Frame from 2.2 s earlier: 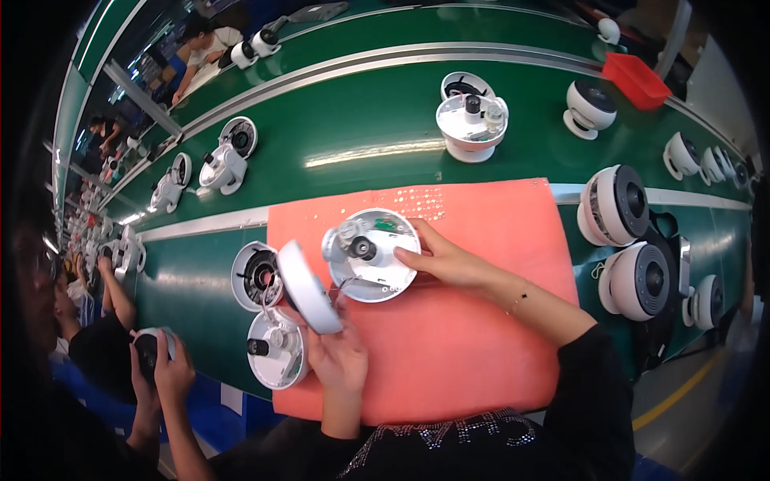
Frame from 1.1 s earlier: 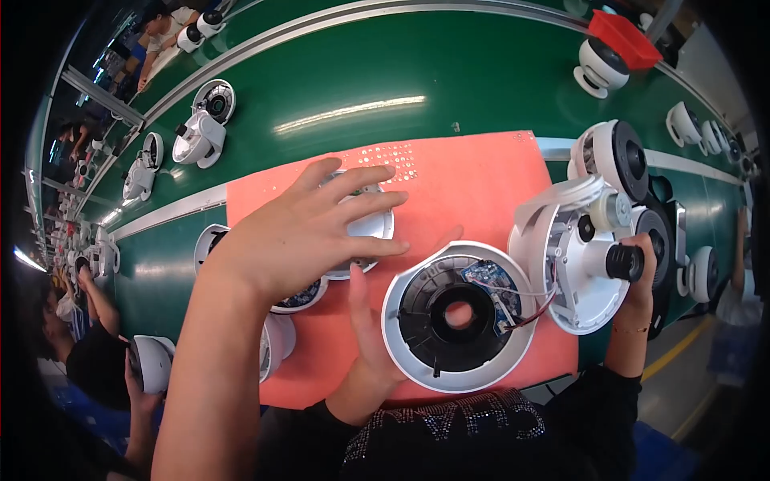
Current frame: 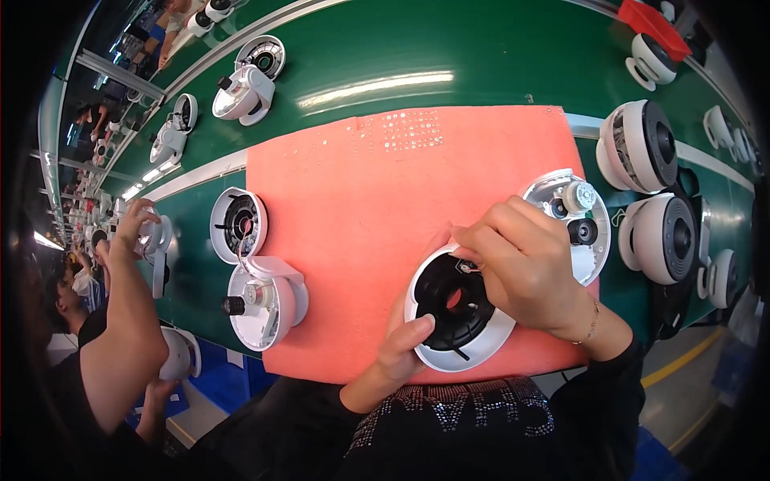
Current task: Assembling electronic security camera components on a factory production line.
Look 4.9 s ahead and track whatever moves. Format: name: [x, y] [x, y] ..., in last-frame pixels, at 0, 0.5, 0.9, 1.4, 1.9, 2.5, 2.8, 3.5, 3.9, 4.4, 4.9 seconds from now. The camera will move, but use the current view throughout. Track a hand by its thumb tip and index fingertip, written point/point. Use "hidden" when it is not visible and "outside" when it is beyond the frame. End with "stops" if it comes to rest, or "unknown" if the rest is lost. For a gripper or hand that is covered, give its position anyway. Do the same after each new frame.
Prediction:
white dome camera with wired black-faced cover: [511, 267] [503, 246] [568, 242] [631, 227] [641, 240] [619, 220] [610, 217] [609, 214] [604, 217] [621, 220] [631, 216]
left hand: [433, 320]/[443, 245] [409, 273]/[441, 232] [468, 256]/[497, 228] [640, 244]/[623, 210] [646, 258]/[628, 241] [618, 252]/[624, 224] [615, 237]/[613, 214] [615, 203]/[607, 200] [602, 209]/[586, 218] [618, 228]/[617, 207] [655, 199]/[637, 187]
right hand: [470, 252]/[470, 238] [460, 249]/[460, 210] [521, 334]/[499, 306] [653, 273]/[667, 203] [660, 283]/[672, 225] [658, 262]/[660, 224] [646, 235]/[646, 201] [644, 203]/[636, 183] [639, 194]/[625, 188] [666, 203]/[657, 173] [678, 188]/[669, 171]

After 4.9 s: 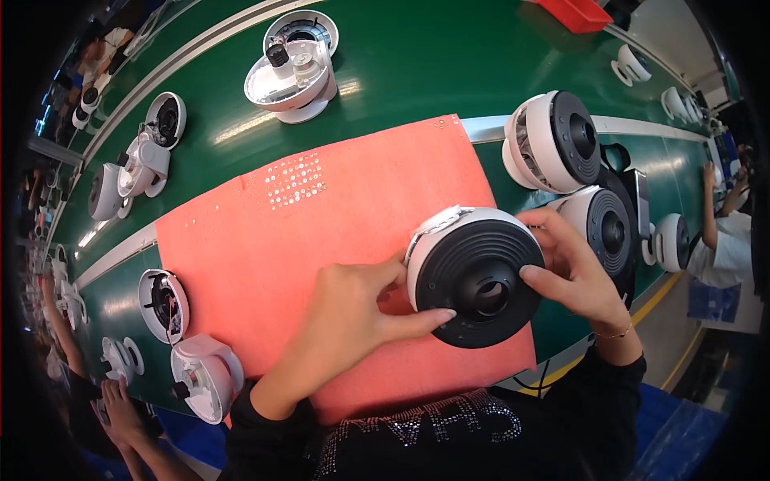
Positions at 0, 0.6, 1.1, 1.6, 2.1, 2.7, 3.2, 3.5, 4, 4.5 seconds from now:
white dome camera with wired black-faced cover: [474, 275] [465, 269] [474, 270] [505, 264] [514, 269] stops
white dome camera with wired black-faced cover: [292, 72] [292, 72] [292, 72] [332, 33] [293, 202] [247, 357] [248, 371] [270, 431] [257, 417] [258, 413]
left hand: [439, 316]/[397, 293] [441, 299]/[390, 292] [472, 308]/[429, 230] [315, 67]/[316, 87] [206, 197]/[235, 193] [193, 289]/[217, 281] [255, 372]/[211, 356] [264, 385]/[274, 343] [258, 449]/[265, 405] [280, 440]/[254, 402]
right hand: [524, 271]/[512, 223] [505, 228]/[519, 225] [529, 235]/[509, 218] [563, 245]/[548, 207] [404, 433]/[359, 417] [377, 384]/[363, 380] [378, 414]/[376, 417] [359, 465]/[320, 428] [337, 433]/[321, 379] [312, 421]/[312, 384]

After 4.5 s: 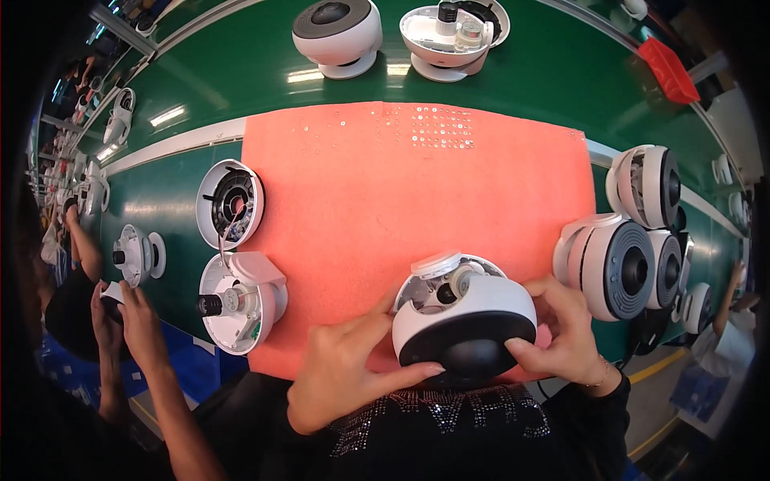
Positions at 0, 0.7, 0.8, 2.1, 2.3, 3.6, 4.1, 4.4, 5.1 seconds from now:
white dome camera with wired black-faced cover: [463, 320] [451, 333] [451, 334] [313, 115] [329, 57] [390, 45] stops
white dome camera with wired black-faced cover: [449, 37] [449, 37] [449, 37] [449, 37] [449, 37] [394, 321] [379, 341] [397, 345] [446, 268]
left hand: [436, 371]/[404, 317] [423, 347]/[368, 341] [422, 347]/[368, 340] [185, 211]/[254, 112] [207, 89]/[289, 36] [210, 331]/[313, 267] [292, 362]/[340, 313] [295, 370]/[342, 323] [394, 347]/[364, 274]
right hand: [505, 340]/[511, 296] [470, 374]/[475, 326] [467, 381]/[462, 334] [359, 322]/[463, 46] [355, 149]/[433, 20] [559, 166]/[507, 174] [449, 331]/[464, 283] [390, 450]/[362, 452] [500, 295]/[490, 207]

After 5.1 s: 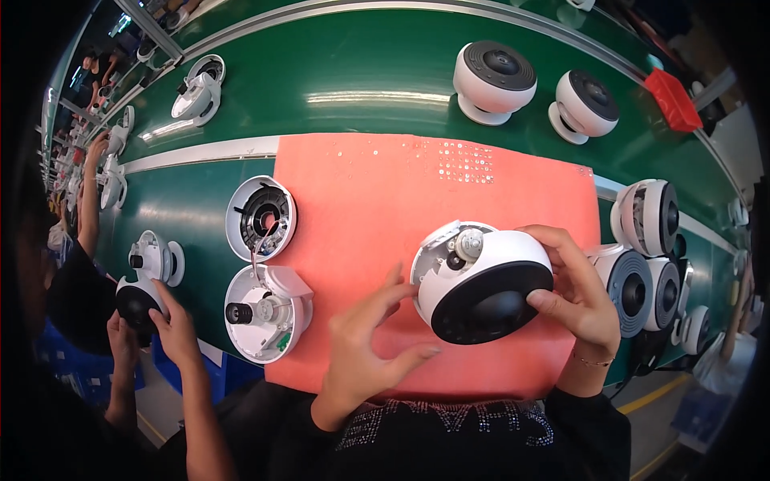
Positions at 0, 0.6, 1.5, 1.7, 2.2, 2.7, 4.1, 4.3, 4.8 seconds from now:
white dome camera with wired black-faced cover: [482, 283] [478, 280] [472, 285] [465, 288] [470, 282] [497, 304] [540, 53] [553, 61] [572, 84]
white dome camera with wired black-faced cover: [199, 91] [199, 91] [199, 91] [199, 91] [199, 91] [199, 91] [199, 91] [199, 91] [335, 29]
left hand: [440, 347]/[411, 288] [452, 332]/[426, 285] [445, 304]/[400, 311] [432, 306]/[401, 308] [425, 301]/[392, 299] [466, 337]/[435, 233] [520, 61]/[468, 49] [489, 49]/[412, 57] [308, 55]/[282, 83]
right hand: [526, 303]/[519, 235] [519, 295]/[511, 235] [486, 266]/[508, 239] [478, 325]/[471, 290] [503, 263]/[507, 227] [495, 291]/[519, 231] [541, 59]/[529, 75] [557, 67]/[546, 86] [597, 123]/[583, 122]

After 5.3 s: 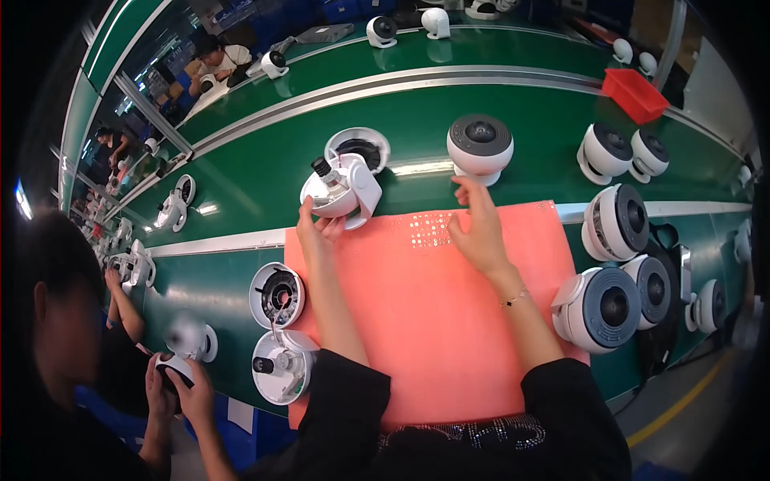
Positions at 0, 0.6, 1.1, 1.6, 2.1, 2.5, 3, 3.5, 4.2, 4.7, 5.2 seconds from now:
white dome camera with wired black-faced cover: [344, 183] [400, 308] [440, 365] [443, 369] [443, 370] [443, 372] [437, 367] [438, 365] [418, 354] [351, 398] [581, 280]
left hand: [305, 197]/[316, 198] [355, 263]/[359, 248] [470, 320]/[473, 329] [424, 407]/[404, 378] [409, 412]/[393, 385] [421, 428]/[417, 381] [410, 390]/[388, 380] [410, 380]/[386, 378] [414, 394]/[389, 330] [312, 321]/[337, 271] [368, 211]/[399, 196]
right hand: [461, 216]/[463, 184] [493, 337]/[491, 344] [470, 371]/[475, 332] [454, 379]/[457, 345] [464, 372]/[461, 342] [453, 386]/[458, 351] [446, 356]/[463, 344] [444, 341]/[472, 341] [420, 378]/[428, 325] [390, 350]/[410, 242] [432, 227]/[450, 179]

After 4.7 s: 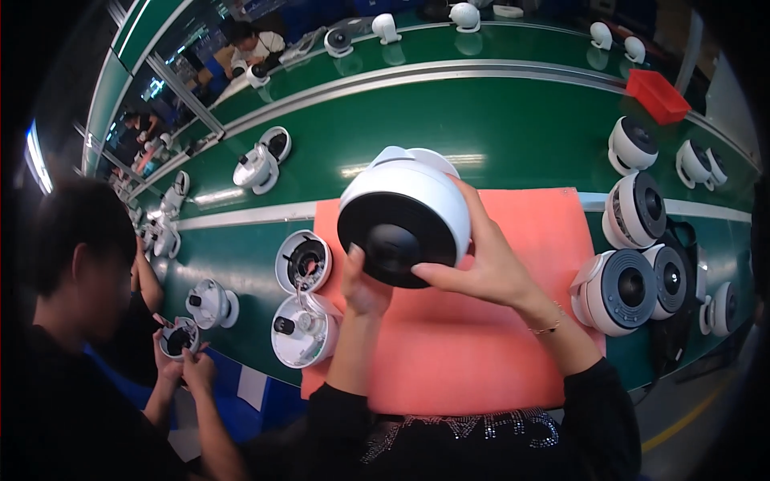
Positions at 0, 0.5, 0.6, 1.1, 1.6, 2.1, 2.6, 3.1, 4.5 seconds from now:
white dome camera with wired black-faced cover: [404, 219] [595, 107] [586, 99] [441, 193] [412, 172] [427, 160] stops
white dome camera with wired black-faced cover: [260, 162] [260, 162] [260, 162] [260, 162] [260, 162] [292, 170] [308, 164] [384, 192] [461, 333]
left hand: [347, 247]/[373, 209] [406, 157]/[432, 152] [442, 158]/[447, 156] [478, 172]/[464, 158] [433, 133]/[412, 157] [301, 158]/[285, 186] [303, 169]/[292, 181] [352, 140]/[367, 148] [476, 285]/[480, 285]
right hand: [422, 268]/[444, 176] [462, 171]/[478, 138] [479, 156]/[486, 143] [506, 176]/[496, 175] [482, 197]/[485, 185] [482, 196]/[480, 187] [483, 196]/[478, 189] [490, 225]/[490, 174] [516, 360]/[519, 310]

